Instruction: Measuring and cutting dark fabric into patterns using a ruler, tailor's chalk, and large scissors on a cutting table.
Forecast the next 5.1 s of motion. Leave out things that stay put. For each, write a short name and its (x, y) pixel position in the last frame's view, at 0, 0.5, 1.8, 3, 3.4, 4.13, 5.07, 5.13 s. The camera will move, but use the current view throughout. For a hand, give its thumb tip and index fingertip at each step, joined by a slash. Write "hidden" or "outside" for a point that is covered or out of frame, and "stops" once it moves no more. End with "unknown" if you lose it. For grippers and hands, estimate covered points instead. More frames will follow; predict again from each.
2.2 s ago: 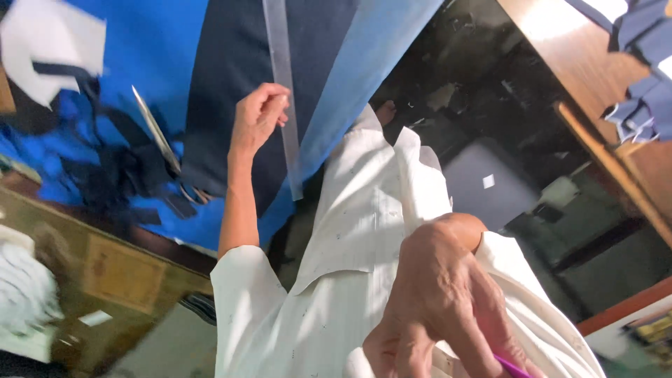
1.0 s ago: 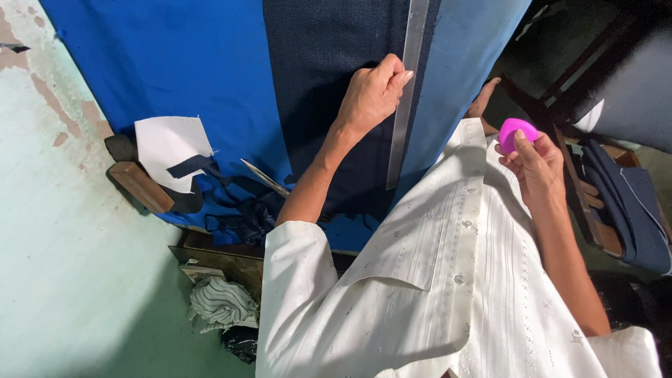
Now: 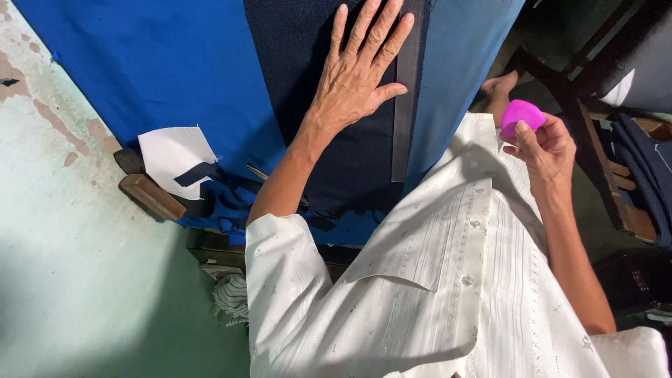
long clear ruler: (407, 73) (404, 68) (406, 70) (373, 69) stops
pink tailor's chalk: (522, 118) (501, 76) outside (517, 96) (515, 93) (512, 86) outside outside
left hand: (407, 87)/(411, 18) (406, 87)/(412, 16) (407, 82)/(410, 14) (376, 80)/(371, 14) (376, 81)/(370, 12) stops
right hand: (520, 124)/(525, 114) (497, 85)/(519, 57) outside/(461, 2) (520, 98)/(534, 84) (518, 96)/(532, 80) (515, 88)/(529, 72) outside/(431, 3) outside

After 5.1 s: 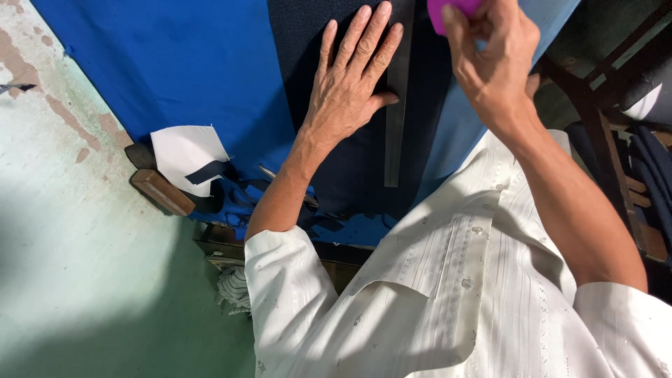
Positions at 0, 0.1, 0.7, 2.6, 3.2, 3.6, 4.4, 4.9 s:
long clear ruler: (398, 80) (397, 82) (395, 92) (372, 160) (360, 155) (412, 118) (374, 149) (362, 188)
pink tailor's chalk: (449, 12) (439, 11) (418, 107) outside outside outside outside (670, 25)
left hand: (400, 93)/(400, 27) (400, 93)/(400, 26) (400, 93)/(397, 37) (415, 198)/(402, 197) (393, 186)/(395, 180) (415, 168)/(415, 175) (394, 191)/(395, 179) (398, 229)/(398, 214)
right hand: (454, 7)/(471, 25) outside/(462, 12) (418, 115)/(427, 105) outside outside outside outside outside

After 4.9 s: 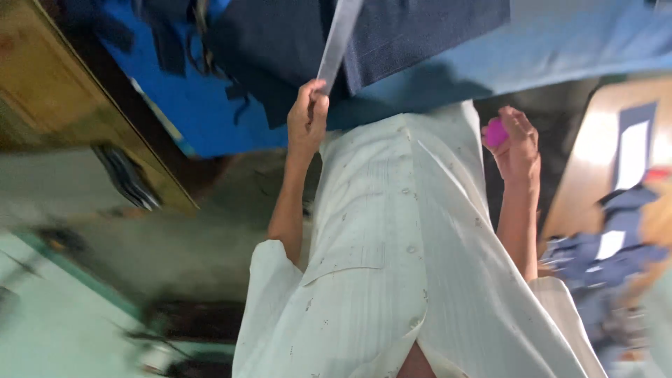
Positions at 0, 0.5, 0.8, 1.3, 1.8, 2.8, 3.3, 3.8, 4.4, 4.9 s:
long clear ruler: (339, 38) (391, 99) (405, 86) (404, 84) (404, 85) (404, 82) (384, 98) (201, 120) (160, 72) (160, 72)
pink tailor's chalk: (496, 132) (527, 59) outside outside outside outside outside outside hidden hidden
large tailor's scissors: (200, 26) (200, 26) (200, 26) (200, 26) (200, 26) (200, 26) (200, 26) (200, 26) (200, 26) outside
dark navy fabric panel: (362, 42) (362, 42) (362, 42) (362, 42) (362, 42) (362, 42) (362, 42) (362, 42) (302, 27) (313, 36)
left hand: (321, 98)/(327, 91) (401, 149)/(384, 136) (423, 133)/(405, 125) (424, 131)/(405, 125) (423, 131)/(403, 125) (420, 130)/(401, 123) (397, 143)/(376, 136) (221, 141)/(197, 138) (201, 57)/(195, 38) (205, 64)/(198, 51)
right hand: (509, 109)/(504, 115) (510, 45)/(516, 35) outside outside outside outside unknown

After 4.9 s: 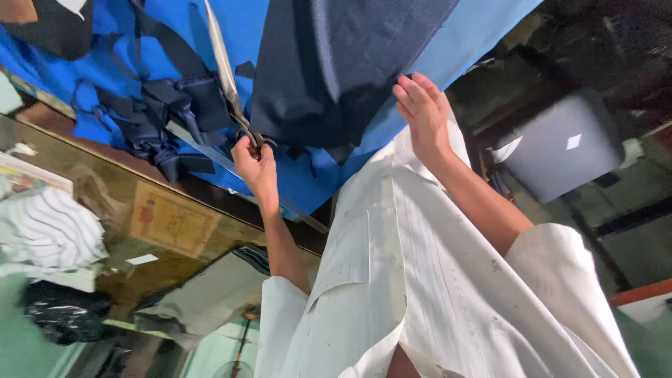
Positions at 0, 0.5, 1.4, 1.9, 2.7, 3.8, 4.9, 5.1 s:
large tailor's scissors: (232, 100) (255, 117) (374, 148) (382, 134) (378, 124) (382, 107) (395, 86) (399, 82)
dark navy fabric panel: (336, 58) (343, 37) (345, 48) (342, 52) (344, 43) (344, 39) (343, 35) (350, 33)
left hand: (265, 145)/(255, 138) (290, 154)/(285, 156) (358, 189)/(351, 192) (376, 170)/(368, 182) (367, 163)/(358, 177) (369, 145)/(359, 153) (379, 124)/(368, 138) (383, 118)/(372, 132)
right hand: (413, 80)/(413, 74) (380, 74)/(410, 42) (430, 92)/(424, 96) (426, 78)/(420, 83) (429, 62)/(430, 55) (422, 56)/(419, 60) stops

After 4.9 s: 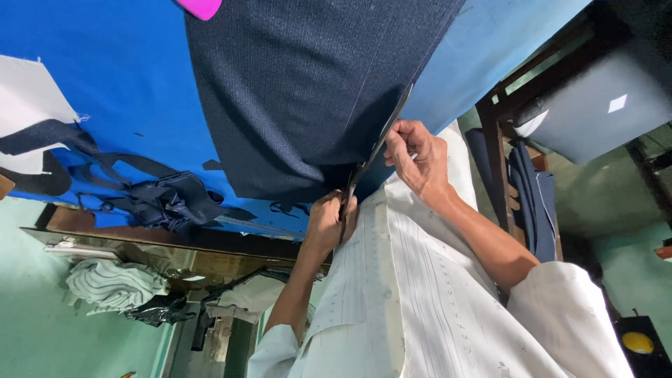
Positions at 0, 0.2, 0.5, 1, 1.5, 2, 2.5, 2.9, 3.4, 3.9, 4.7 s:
large tailor's scissors: (368, 160) (372, 154) (372, 153) (382, 143) (390, 130) (394, 119) (398, 112) (400, 107) (401, 176) (362, 180) (536, 109)
dark navy fabric panel: (304, 84) (310, 74) (307, 69) (317, 57) (319, 45) (319, 37) (321, 25) (321, 26) (361, 113) stops
left hand: (359, 198)/(350, 211) (361, 190)/(353, 202) (360, 189)/(353, 203) (369, 178)/(361, 194) (380, 166)/(368, 185) (383, 154)/(372, 177) (385, 144)/(375, 171) (387, 139)/(378, 168) (374, 212)/(366, 212) (374, 221)/(372, 233) (622, 146)/(633, 170)
right hand: (389, 132)/(391, 134) (390, 132)/(391, 135) (391, 132)/(392, 133) (396, 132)/(397, 133) (398, 132)/(398, 132) (396, 133)/(398, 133) (396, 131)/(397, 132) (398, 130)/(398, 132) (544, 136)/(582, 154) (544, 21)/outside outside

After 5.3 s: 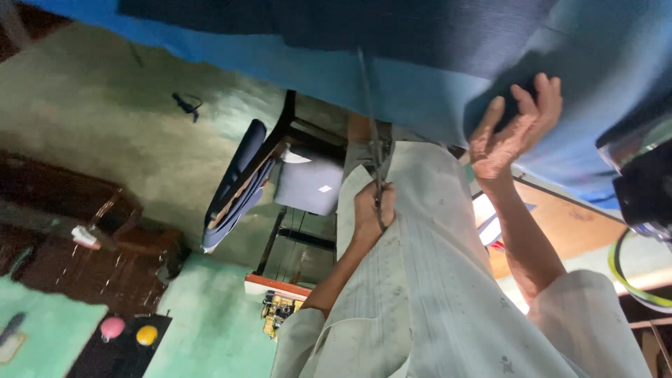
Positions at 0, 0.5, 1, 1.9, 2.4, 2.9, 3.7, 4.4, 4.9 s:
large tailor's scissors: (376, 147) (379, 146) (385, 147) (383, 143) (368, 163) (328, 126) (291, 101) (298, 110) (297, 108)
dark navy fabric panel: (388, 26) (388, 26) (388, 26) (388, 26) (388, 26) (388, 26) outside outside outside
left hand: (389, 189)/(387, 203) (393, 184)/(387, 203) (399, 183)/(394, 197) (400, 178)/(396, 195) (378, 206)/(370, 222) (316, 168)/(306, 178) (271, 136)/(262, 143) (287, 143)/(280, 152) (285, 141)/(277, 152)
right hand: (505, 102)/(511, 89) (501, 102)/(497, 94) (499, 101)/(494, 93) (501, 98)/(497, 93) (498, 100)/(507, 92) (397, 87)/(380, 81) (369, 68)/(361, 62) (360, 67)/(357, 60) (358, 68)/(357, 60)

